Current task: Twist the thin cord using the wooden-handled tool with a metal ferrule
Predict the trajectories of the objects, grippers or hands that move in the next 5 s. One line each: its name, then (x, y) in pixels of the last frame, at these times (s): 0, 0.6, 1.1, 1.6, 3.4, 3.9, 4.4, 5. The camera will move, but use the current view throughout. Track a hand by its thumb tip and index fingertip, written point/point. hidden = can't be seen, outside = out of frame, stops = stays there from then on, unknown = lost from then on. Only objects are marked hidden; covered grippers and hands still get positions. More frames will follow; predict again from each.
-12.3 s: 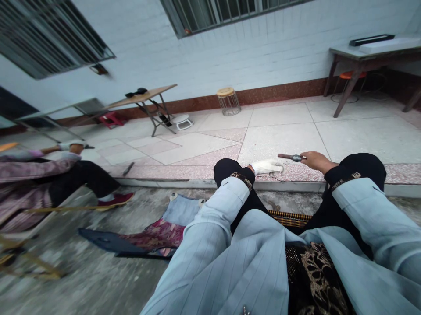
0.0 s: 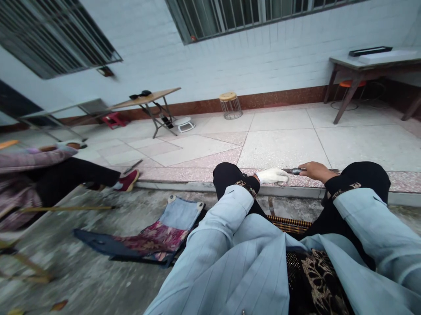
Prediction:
wooden-handled tool with metal ferrule: (295, 171) (297, 151) (297, 180) (301, 148) (297, 151) (297, 183) (292, 166) (297, 183)
right hand: (301, 174)/(298, 170) (301, 157)/(295, 155) (300, 182)/(298, 180) (303, 154)/(300, 152) (301, 157)/(296, 154) (301, 185)/(299, 184) (297, 170)/(290, 168) (303, 185)/(300, 184)

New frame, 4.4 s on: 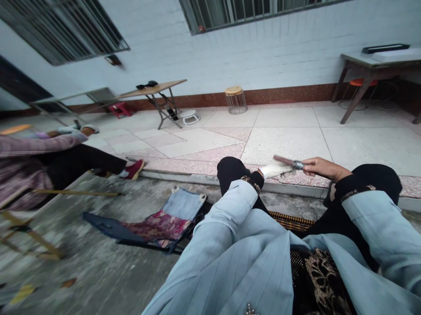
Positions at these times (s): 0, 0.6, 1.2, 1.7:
wooden-handled tool with metal ferrule: (297, 164) (301, 182) (305, 153) (300, 186)
left hand: (296, 168)/(293, 172) (294, 173)/(291, 174) (294, 173)/(291, 174) (297, 180)/(291, 181)
right hand: (303, 168)/(295, 167) (306, 185)/(303, 183) (308, 158)/(307, 155) (307, 188)/(303, 188)

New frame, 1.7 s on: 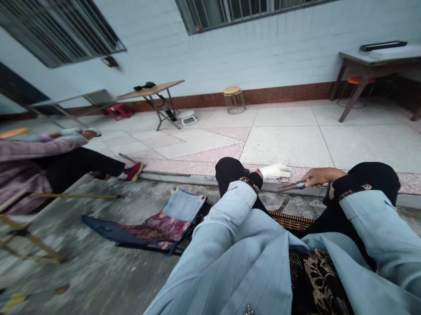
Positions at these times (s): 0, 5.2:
left hand: (295, 179)/(289, 180) (289, 171)/(287, 174)
right hand: (305, 187)/(302, 187) (305, 192)/(311, 194)

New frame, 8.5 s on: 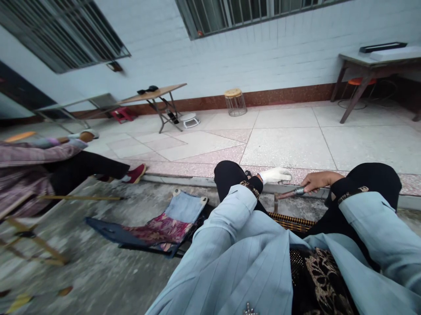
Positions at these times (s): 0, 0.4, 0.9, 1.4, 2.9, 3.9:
wooden-handled tool with metal ferrule: (299, 191) (306, 148) (304, 158) (298, 167) (300, 180) (300, 183)
left hand: (293, 179)/(291, 181) (296, 174)/(295, 179) (296, 183)/(294, 185) (290, 167)/(289, 172) (291, 178)/(285, 179) (292, 179)/(291, 180)
right hand: (305, 192)/(307, 194) (307, 153)/(307, 157) (308, 164)/(309, 163) (304, 171)/(299, 172) (305, 184)/(310, 185) (305, 186)/(310, 188)

